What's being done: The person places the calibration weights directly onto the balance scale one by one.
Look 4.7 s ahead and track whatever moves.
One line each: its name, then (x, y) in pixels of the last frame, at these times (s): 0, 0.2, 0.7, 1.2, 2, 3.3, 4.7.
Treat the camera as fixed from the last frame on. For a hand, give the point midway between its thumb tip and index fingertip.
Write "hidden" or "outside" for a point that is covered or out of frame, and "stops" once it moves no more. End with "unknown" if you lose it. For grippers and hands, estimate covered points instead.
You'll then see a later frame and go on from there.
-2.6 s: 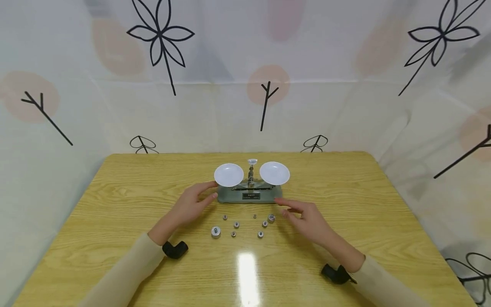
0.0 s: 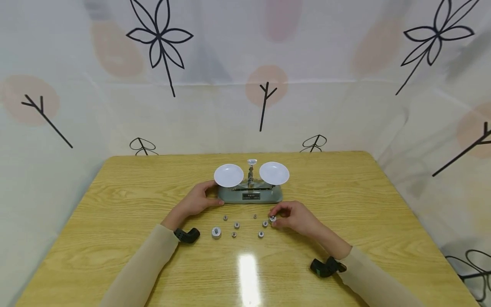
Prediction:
medium silver calibration weight: (272, 219) (272, 219) (274, 217) (278, 214) (284, 204) (295, 178) (273, 165)
right hand: (279, 222) (278, 221) (281, 219) (285, 216) (291, 206) (301, 180) (282, 167)

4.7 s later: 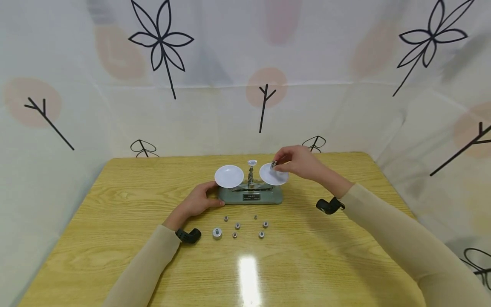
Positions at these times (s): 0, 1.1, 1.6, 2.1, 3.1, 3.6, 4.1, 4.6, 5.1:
medium silver calibration weight: (273, 165) (266, 173) stops
right hand: (282, 167) (274, 173) (274, 173) (278, 171) (295, 171) (297, 181) (293, 194) (286, 205) (280, 214)

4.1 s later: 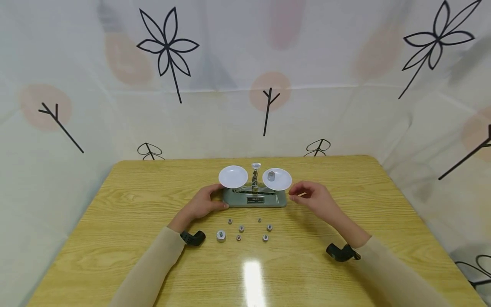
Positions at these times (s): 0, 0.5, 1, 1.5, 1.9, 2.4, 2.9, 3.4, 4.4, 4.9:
small silver calibration weight: (269, 228) (269, 228) (269, 228) (269, 228) (269, 228) (270, 229) (272, 228) (274, 223) (279, 211) (285, 204)
right hand: (297, 197) (289, 208) (284, 217) (278, 226) (277, 230) (276, 233) (277, 233) (280, 227) (286, 215) (292, 208)

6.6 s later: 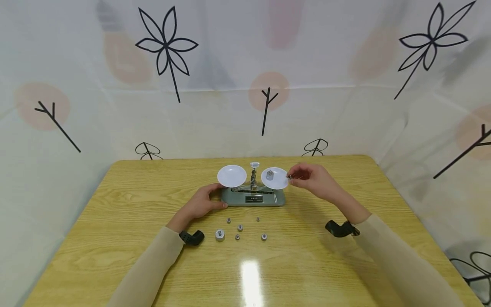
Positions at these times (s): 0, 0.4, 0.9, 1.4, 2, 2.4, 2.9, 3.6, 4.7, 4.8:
small silver calibration weight: (288, 177) (283, 174) (279, 174) (275, 174) stops
right hand: (296, 181) (291, 177) (286, 177) (283, 177) (283, 176) (285, 173) (291, 171) (301, 178) (292, 206) (289, 209)

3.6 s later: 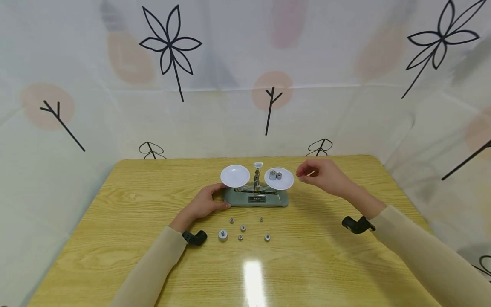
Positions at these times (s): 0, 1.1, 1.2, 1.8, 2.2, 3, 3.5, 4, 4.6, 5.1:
small silver calibration weight: (267, 238) (267, 238) (267, 238) (267, 238) (267, 238) (268, 238) (269, 238) (269, 238) (273, 231) (287, 217)
right hand: (305, 179) (296, 207) (293, 211) (280, 229) (274, 238) (273, 241) (273, 242) (275, 242) (279, 234) (293, 220)

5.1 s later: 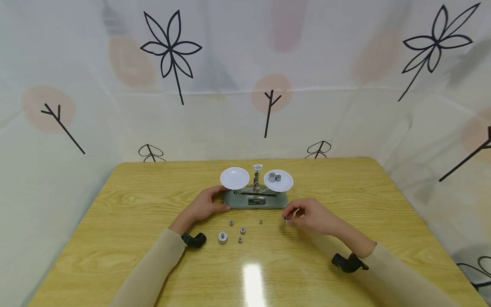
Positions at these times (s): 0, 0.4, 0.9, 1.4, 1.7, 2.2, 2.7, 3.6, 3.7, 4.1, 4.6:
small silver calibration weight: (286, 218) (295, 206) (301, 194) (301, 183) (299, 179) (293, 176) (286, 175) stops
right hand: (292, 222) (301, 209) (307, 197) (308, 186) (306, 183) (300, 179) (293, 178) (292, 177) (292, 176) (298, 174) (305, 179)

